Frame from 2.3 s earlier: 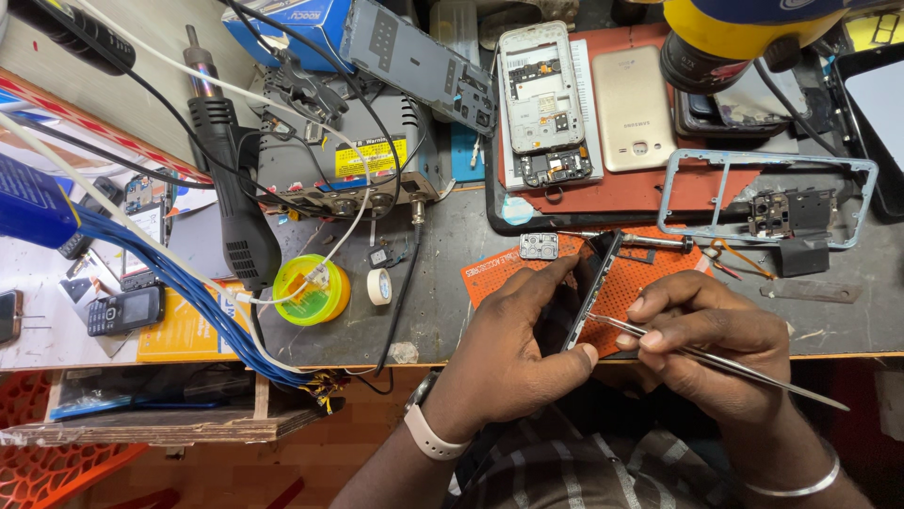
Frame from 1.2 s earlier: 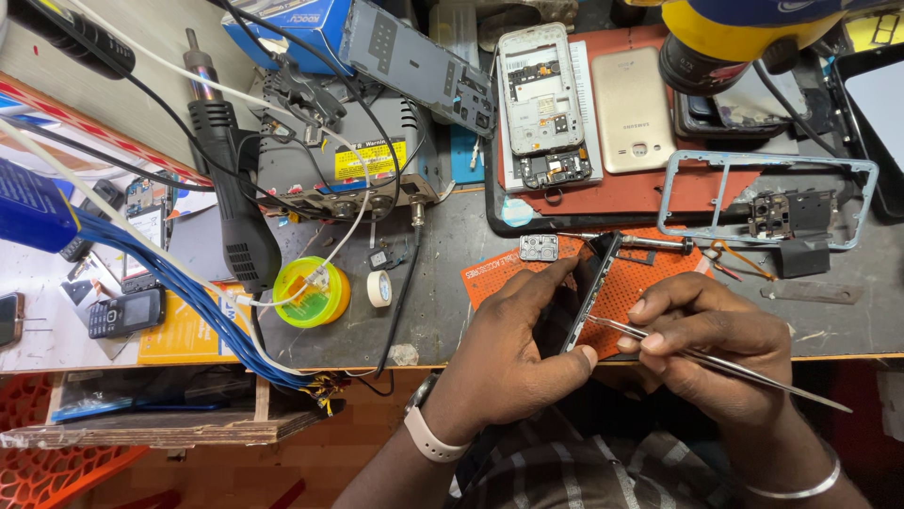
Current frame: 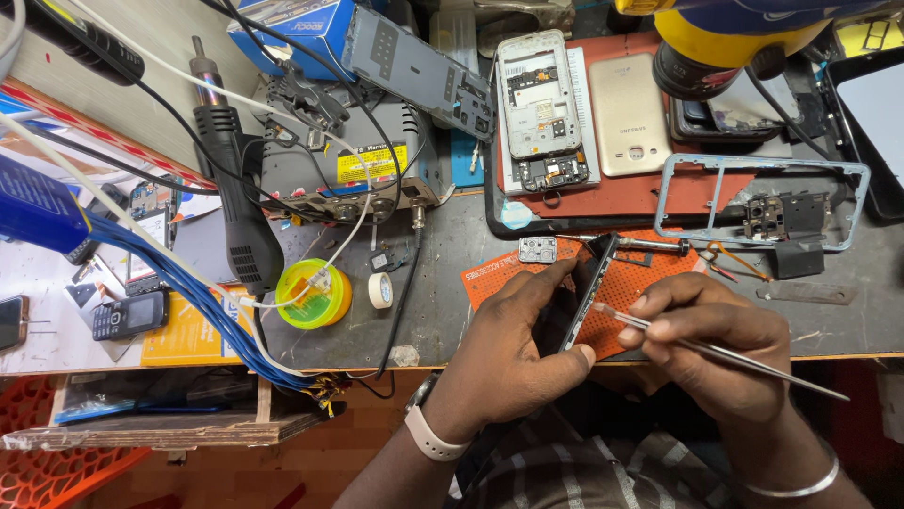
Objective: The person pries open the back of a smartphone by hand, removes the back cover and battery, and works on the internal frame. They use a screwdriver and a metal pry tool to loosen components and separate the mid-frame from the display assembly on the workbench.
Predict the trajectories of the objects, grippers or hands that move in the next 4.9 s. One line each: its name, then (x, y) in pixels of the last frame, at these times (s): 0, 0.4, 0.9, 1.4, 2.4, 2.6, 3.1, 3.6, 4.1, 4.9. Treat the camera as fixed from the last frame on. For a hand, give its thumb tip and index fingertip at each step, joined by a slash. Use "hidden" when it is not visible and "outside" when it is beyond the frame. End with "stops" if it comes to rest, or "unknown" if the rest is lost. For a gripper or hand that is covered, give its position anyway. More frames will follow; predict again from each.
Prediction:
curved metal tweezers: (720, 352) (781, 346) (753, 352) (745, 351) (740, 354) stops
right hand: (663, 345)/(659, 329) (743, 354)/(740, 334) (657, 335)/(661, 316) (651, 339)/(656, 318) (649, 339)/(651, 318) stops

